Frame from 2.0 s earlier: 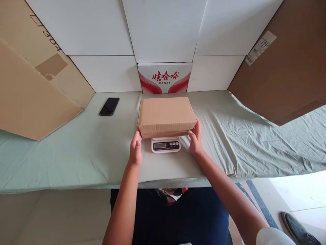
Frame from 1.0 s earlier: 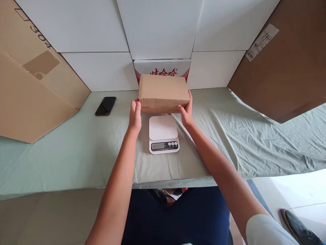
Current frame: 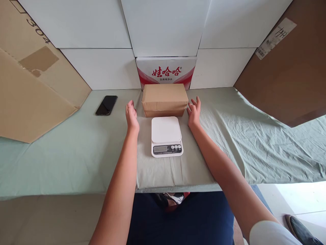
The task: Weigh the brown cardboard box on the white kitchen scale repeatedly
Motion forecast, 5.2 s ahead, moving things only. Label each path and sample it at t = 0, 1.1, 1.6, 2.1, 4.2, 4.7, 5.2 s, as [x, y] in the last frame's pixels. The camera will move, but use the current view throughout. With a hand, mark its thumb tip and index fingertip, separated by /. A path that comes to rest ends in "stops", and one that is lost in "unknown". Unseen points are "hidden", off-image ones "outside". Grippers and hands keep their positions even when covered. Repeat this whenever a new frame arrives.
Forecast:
small brown cardboard box: [165, 99] [165, 99] [165, 99] [165, 99] [167, 93] [169, 115] [169, 117]
left hand: [127, 103]/[132, 99] [137, 104]/[145, 100] unknown
right hand: [190, 104]/[197, 96] [185, 105]/[189, 96] [182, 107]/[185, 96] [181, 107]/[183, 97] [182, 115]/[191, 98] [188, 136]/[192, 117] [188, 135]/[192, 117]

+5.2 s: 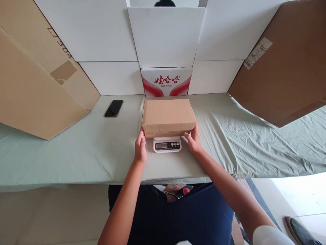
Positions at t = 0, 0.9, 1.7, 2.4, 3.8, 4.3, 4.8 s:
small brown cardboard box: [169, 118] [168, 118] [168, 118] [168, 118] [165, 101] stops
left hand: [142, 137]/[146, 124] [140, 137]/[143, 123] [141, 137]/[144, 124] [126, 137]/[128, 123] [144, 107]/[148, 104] [135, 107]/[139, 104] [144, 108]/[149, 107]
right hand: [185, 133]/[188, 118] [198, 125]/[200, 114] [194, 129]/[197, 116] [199, 126]/[204, 114] [179, 105]/[179, 97] [186, 106]/[187, 100] [178, 109]/[177, 101]

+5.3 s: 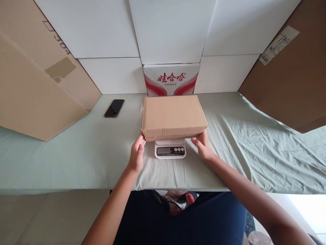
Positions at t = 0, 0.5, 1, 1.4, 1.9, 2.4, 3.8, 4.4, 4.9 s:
small brown cardboard box: [173, 117] [173, 120] [172, 119] [172, 120] [172, 120] [168, 95] [169, 103] stops
left hand: [141, 143]/[148, 127] [142, 142]/[148, 129] [142, 142]/[148, 129] [140, 143]/[144, 128] [142, 144]/[146, 128] [141, 103]/[149, 99] [141, 107]/[149, 105] [146, 107]/[153, 105] [142, 116]/[151, 109]
right hand: [192, 137]/[193, 121] [192, 138]/[194, 122] [192, 137]/[195, 121] [195, 138]/[197, 120] [192, 137]/[194, 120] [185, 106]/[192, 91] [187, 110]/[192, 99] [184, 112]/[188, 98] [186, 118]/[195, 100]

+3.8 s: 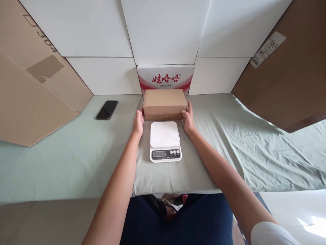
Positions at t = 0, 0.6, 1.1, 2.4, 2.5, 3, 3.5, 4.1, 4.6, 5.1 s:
small brown cardboard box: [165, 104] [165, 103] [166, 104] [169, 123] stops
left hand: [136, 109]/[144, 106] [140, 109]/[148, 107] [136, 119]/[146, 111] [125, 144]/[130, 126] [126, 145]/[131, 126] [130, 145]/[138, 127] [133, 145]/[142, 128] [133, 144]/[140, 127] [133, 144]/[141, 127] [135, 144]/[143, 128]
right hand: [183, 111]/[187, 101] [179, 114]/[183, 99] [181, 120]/[190, 102] [215, 128]/[222, 117] [212, 129]/[217, 117] [201, 131]/[201, 117] [200, 133]/[197, 119] [199, 133]/[196, 119] [197, 134]/[194, 120] [194, 135]/[192, 121]

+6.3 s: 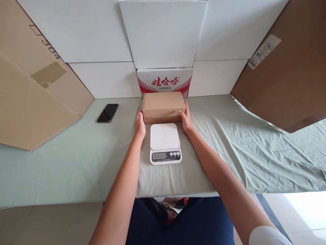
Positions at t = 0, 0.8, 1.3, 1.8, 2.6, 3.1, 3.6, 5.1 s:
small brown cardboard box: [164, 107] [164, 107] [164, 107] [164, 107] [164, 105] [168, 111] [169, 125] [167, 125]
left hand: [137, 111]/[142, 108] [127, 111]/[133, 108] [130, 111]/[136, 108] [140, 113]/[146, 110] [141, 113]/[147, 111] [139, 131]/[144, 118] [137, 149]/[144, 132] [135, 147]/[143, 132]
right hand: [180, 111]/[184, 99] [191, 108]/[193, 102] [190, 108]/[192, 102] unknown

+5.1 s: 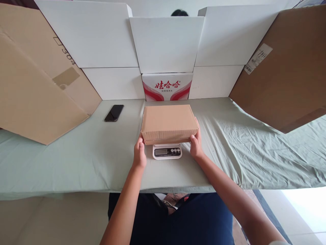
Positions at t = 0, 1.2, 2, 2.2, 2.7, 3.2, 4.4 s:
small brown cardboard box: [169, 124] [170, 124] [166, 107] stops
right hand: [191, 135]/[193, 119] [193, 134]/[196, 120] [179, 112]/[183, 101] [179, 113]/[182, 101] [179, 113]/[184, 102] [179, 114]/[182, 103] [179, 113]/[179, 106]

